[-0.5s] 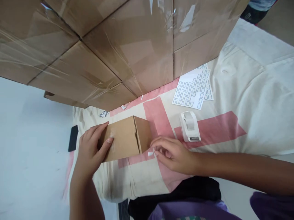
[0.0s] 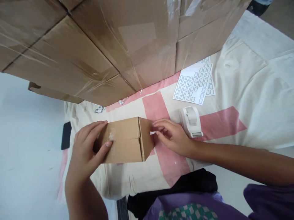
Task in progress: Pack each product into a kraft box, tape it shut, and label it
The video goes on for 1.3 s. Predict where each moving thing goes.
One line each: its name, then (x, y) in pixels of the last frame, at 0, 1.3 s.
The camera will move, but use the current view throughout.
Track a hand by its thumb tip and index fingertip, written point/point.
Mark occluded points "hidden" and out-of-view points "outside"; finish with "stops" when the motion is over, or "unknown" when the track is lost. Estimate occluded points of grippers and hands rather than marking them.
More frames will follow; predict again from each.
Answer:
right hand: (158, 132)/(154, 128) (153, 132)/(151, 134)

